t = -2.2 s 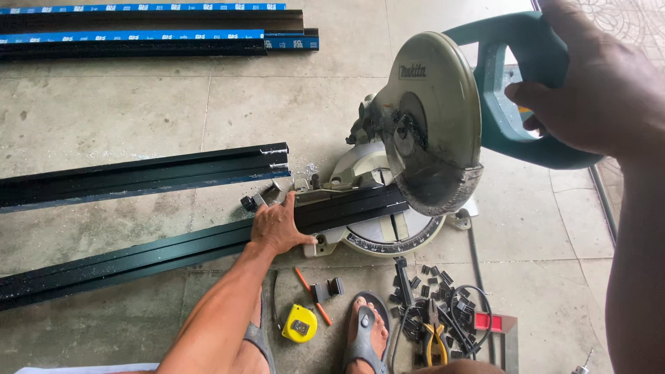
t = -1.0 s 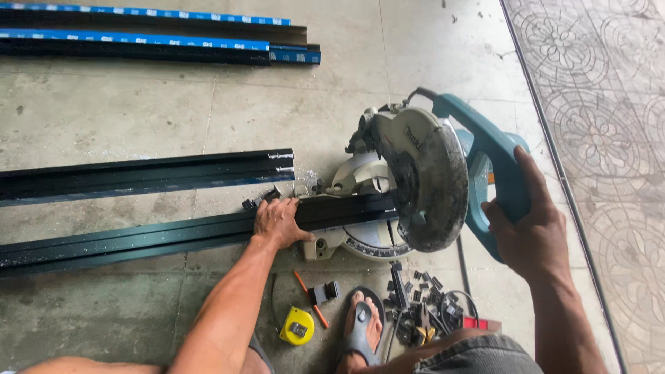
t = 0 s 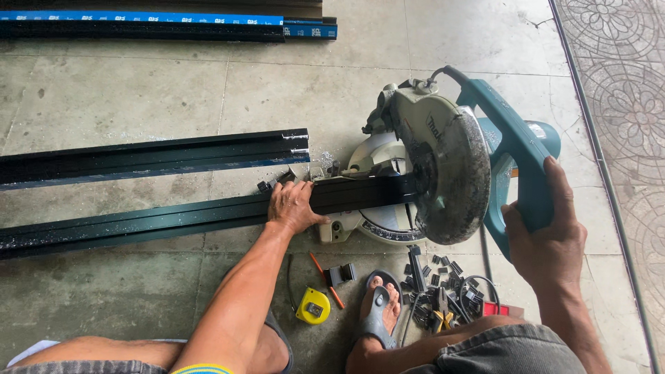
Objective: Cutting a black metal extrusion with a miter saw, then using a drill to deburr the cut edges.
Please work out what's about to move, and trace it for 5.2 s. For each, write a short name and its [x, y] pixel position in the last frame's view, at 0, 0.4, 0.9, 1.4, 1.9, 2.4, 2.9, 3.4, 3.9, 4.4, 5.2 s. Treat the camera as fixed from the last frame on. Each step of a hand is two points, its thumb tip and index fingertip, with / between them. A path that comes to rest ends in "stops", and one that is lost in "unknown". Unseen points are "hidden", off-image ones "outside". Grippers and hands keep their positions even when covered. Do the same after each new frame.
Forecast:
long black metal extrusion: [210, 215] [208, 215] [206, 216] [205, 215] [204, 215] [200, 216] stops
left hand: [331, 221]/[311, 185] [331, 221]/[311, 185] [331, 221]/[311, 187] [331, 222]/[311, 184] [330, 221]/[311, 185] [324, 223]/[306, 189] [318, 224]/[300, 190] [316, 225]/[298, 190] stops

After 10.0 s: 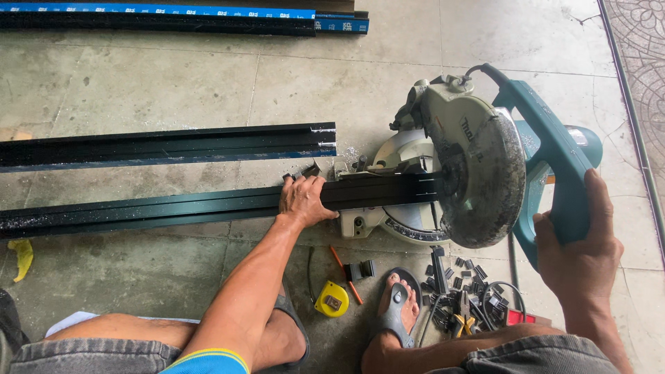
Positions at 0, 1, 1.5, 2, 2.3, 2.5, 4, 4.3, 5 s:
left hand: [337, 216]/[322, 186] [341, 218]/[324, 184] [344, 217]/[325, 187] [345, 217]/[326, 184] [345, 218]/[326, 186] [346, 218]/[327, 183] [350, 217]/[331, 185] stops

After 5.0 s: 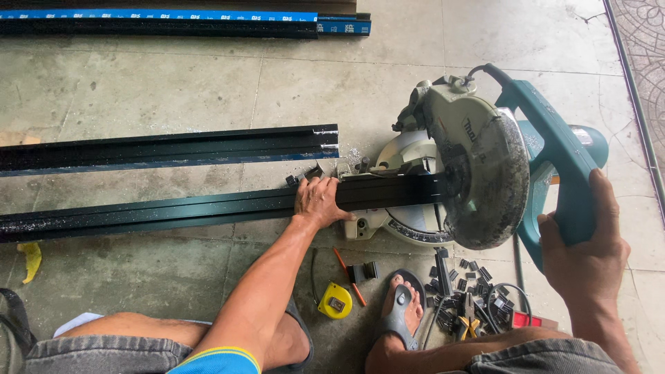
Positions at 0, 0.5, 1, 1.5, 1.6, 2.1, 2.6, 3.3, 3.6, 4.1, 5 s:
left hand: [355, 219]/[336, 184] [354, 219]/[338, 186] [356, 218]/[338, 183] [357, 219]/[338, 183] [357, 219]/[337, 184] [358, 219]/[337, 186] [347, 220]/[329, 183] [331, 222]/[318, 182] stops

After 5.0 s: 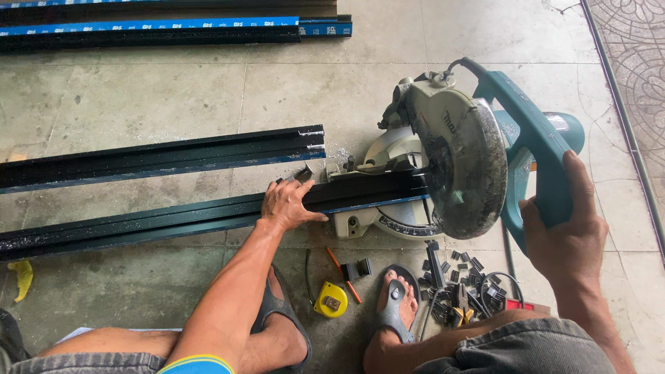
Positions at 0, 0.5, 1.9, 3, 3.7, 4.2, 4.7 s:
left hand: [326, 221]/[312, 181] [329, 221]/[314, 181] [340, 219]/[326, 178] [324, 223]/[309, 181] [319, 222]/[305, 183] stops

